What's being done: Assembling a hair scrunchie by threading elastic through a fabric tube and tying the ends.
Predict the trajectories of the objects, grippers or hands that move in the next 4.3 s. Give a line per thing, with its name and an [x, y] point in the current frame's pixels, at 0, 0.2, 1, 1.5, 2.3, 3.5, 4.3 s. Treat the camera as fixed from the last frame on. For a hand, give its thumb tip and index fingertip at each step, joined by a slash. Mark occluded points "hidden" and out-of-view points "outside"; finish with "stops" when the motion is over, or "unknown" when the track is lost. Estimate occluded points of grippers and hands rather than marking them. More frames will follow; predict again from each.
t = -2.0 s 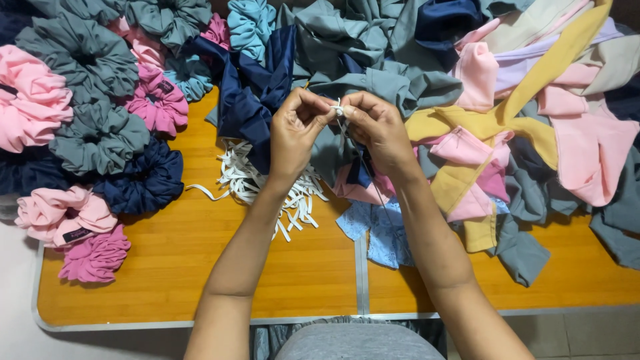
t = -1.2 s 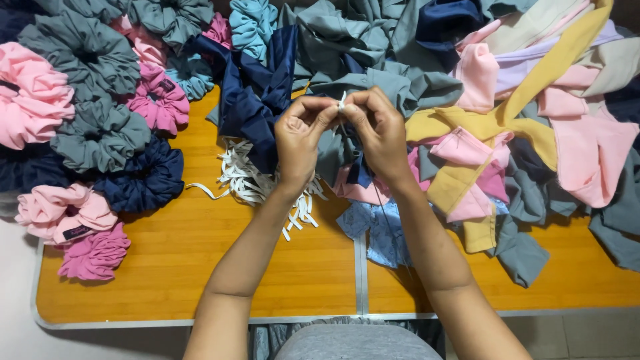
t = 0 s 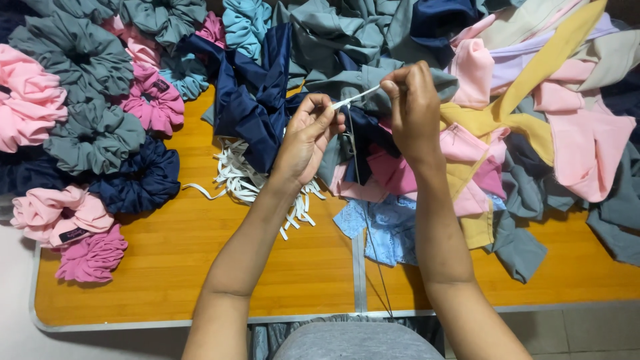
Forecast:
white elastic strip: [354, 98] [343, 107] [369, 108] [351, 124] [354, 133] [299, 145] [301, 143]
thin metal wire threader: [365, 210] [366, 215] [374, 226] [370, 221] [371, 252] [338, 180] [347, 171]
left hand: [333, 109]/[328, 106] [334, 111]/[330, 104] [355, 125]/[353, 123] [350, 123]/[352, 116] [324, 111]/[326, 105] [216, 69]/[214, 66] [197, 78]/[191, 74]
right hand: [387, 79]/[390, 86] [357, 94]/[364, 93] [396, 74]/[386, 90] [363, 116]/[367, 121] [363, 154]/[361, 156] [383, 220]/[368, 203] [409, 218]/[407, 219]

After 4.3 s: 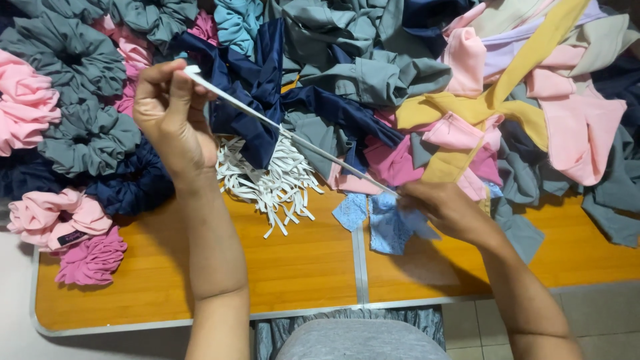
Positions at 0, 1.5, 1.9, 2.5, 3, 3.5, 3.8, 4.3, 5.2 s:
white elastic strip: [292, 135] [433, 150] [426, 154] [424, 164] [421, 164] [426, 162] hidden hidden hidden
thin metal wire threader: [340, 163] [435, 152] [428, 156] [426, 165] [423, 165] hidden hidden hidden hidden
navy satin fabric tube: [255, 95] [243, 91] [240, 94] [237, 98] [236, 101] [247, 132] [240, 120] [223, 113] [256, 137]
left hand: [186, 73]/[180, 70] [303, 109]/[296, 100] [308, 118]/[304, 105] [305, 122]/[313, 111] [312, 129]/[319, 119] [392, 166]/[399, 144] [399, 164]/[406, 147] [328, 110]/[324, 84] [383, 150]/[366, 133]
right hand: [402, 206]/[400, 207] [537, 218]/[532, 223] [529, 215]/[527, 219] [525, 209]/[537, 224] [516, 201]/[528, 214] [449, 179]/[437, 168] [414, 161]/[407, 137] [420, 152]/[412, 142] [421, 164]/[401, 145]

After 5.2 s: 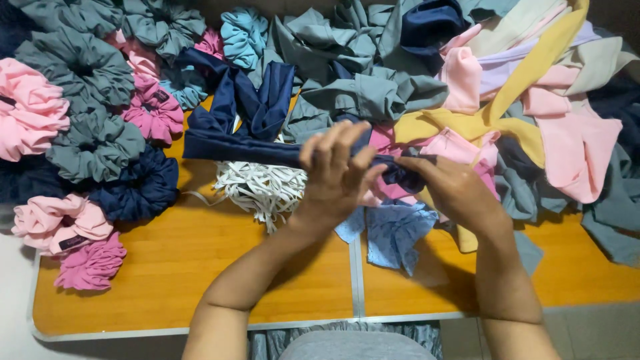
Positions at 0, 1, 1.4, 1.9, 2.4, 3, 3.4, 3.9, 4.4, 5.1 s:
navy satin fabric tube: [260, 148] [248, 135] [259, 139] [302, 136] [280, 158] [332, 134] [344, 144] [300, 172] [341, 162] [358, 174]
left hand: [382, 163]/[366, 146] [377, 179]/[353, 121] [359, 153]/[348, 144] [329, 152]/[315, 104] [391, 171]/[386, 164] [338, 141]/[332, 130] [372, 178]/[348, 100] [382, 172]/[377, 171] [305, 163]/[300, 121] [350, 172]/[360, 162]
right hand: [420, 177]/[400, 159] [437, 174]/[415, 153] [437, 170]/[416, 153] [466, 170]/[440, 150] [421, 181]/[394, 146] [452, 166]/[428, 149] [473, 173]/[448, 151] [459, 179]/[430, 163] [502, 183]/[472, 155] [491, 188]/[461, 160]

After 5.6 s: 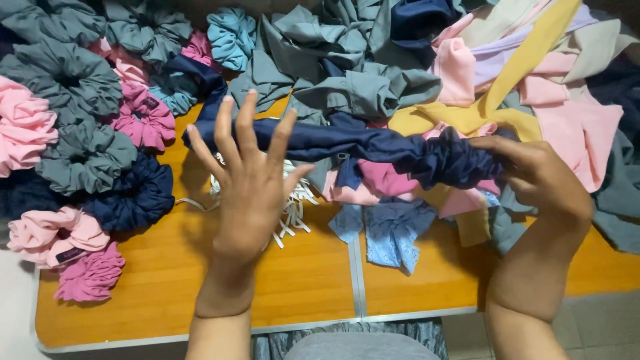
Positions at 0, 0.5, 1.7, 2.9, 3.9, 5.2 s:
white elastic strip: hidden hidden hidden hidden [266, 112] [211, 100]
thin metal wire threader: hidden hidden hidden hidden [246, 115] [223, 115]
navy satin fabric tube: [345, 143] [322, 151] [357, 139] [382, 150] [385, 142] [345, 150]
left hand: [316, 172]/[300, 111] [374, 169]/[387, 139] [297, 131]/[273, 107] [370, 147]/[376, 113] [223, 97]/[227, 76] [172, 79]/[175, 84]
right hand: [505, 173]/[470, 144] [464, 170]/[437, 145] [476, 154]/[451, 137] [454, 158]/[436, 138] [459, 152]/[442, 134] [438, 171]/[407, 151]

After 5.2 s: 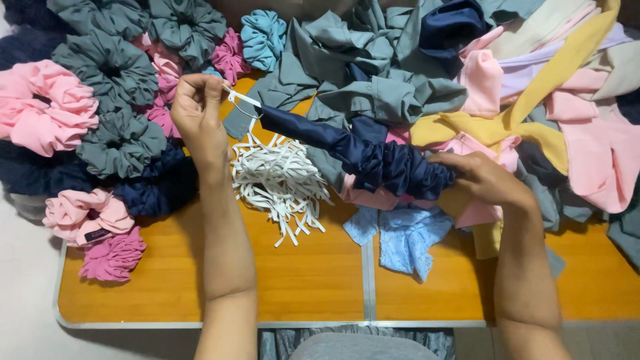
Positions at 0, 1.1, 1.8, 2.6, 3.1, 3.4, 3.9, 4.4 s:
white elastic strip: [243, 98] [272, 93] [276, 91] [284, 94] [284, 92] [291, 85] [287, 82] [318, 106]
thin metal wire threader: [250, 113] [273, 102] [278, 100] [281, 99] [283, 97] [288, 75] [281, 88] hidden
navy satin fabric tube: [365, 155] [387, 147] [387, 138] [388, 138] [389, 138] [386, 138] [387, 139] [404, 134]
left hand: [211, 75]/[212, 81] [251, 78]/[256, 83] [264, 82]/[264, 86] [267, 85]/[270, 89] [280, 88]/[276, 89] [286, 90]/[285, 84] [304, 104]/[281, 84] [324, 107]/[302, 89]
right hand: [458, 181]/[428, 160] [467, 178]/[451, 162] [482, 182]/[455, 150] [478, 181]/[453, 149] [478, 179]/[451, 147] [474, 183]/[447, 153] [469, 182]/[443, 155] [482, 174]/[461, 145]

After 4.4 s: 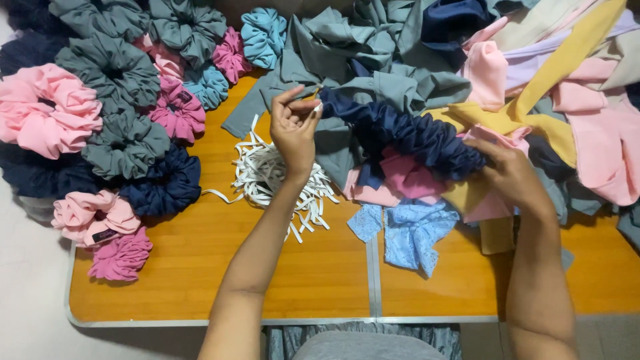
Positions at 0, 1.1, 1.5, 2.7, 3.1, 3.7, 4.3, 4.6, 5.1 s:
white elastic strip: [318, 106] [299, 109] hidden [259, 93] [310, 118] [246, 97] [250, 122] [251, 134] hidden
navy satin fabric tube: [405, 132] [403, 151] [398, 152] [365, 136] [375, 152] [366, 140] [394, 162] [377, 144] [392, 174]
left hand: [323, 107]/[301, 89] [305, 109]/[300, 110] [334, 119]/[333, 123] [256, 86]/[253, 92] [316, 116]/[315, 115] [250, 96]/[245, 91] [350, 152]/[351, 149] [255, 135]/[261, 131] [343, 174]/[341, 173]
right hand: [485, 171]/[463, 141] [498, 175]/[470, 156] [484, 179]/[444, 151] [436, 169]/[419, 137] [428, 171]/[411, 142] [434, 171]/[419, 135] [444, 169]/[415, 139] [468, 162]/[446, 135] [438, 172]/[416, 146]

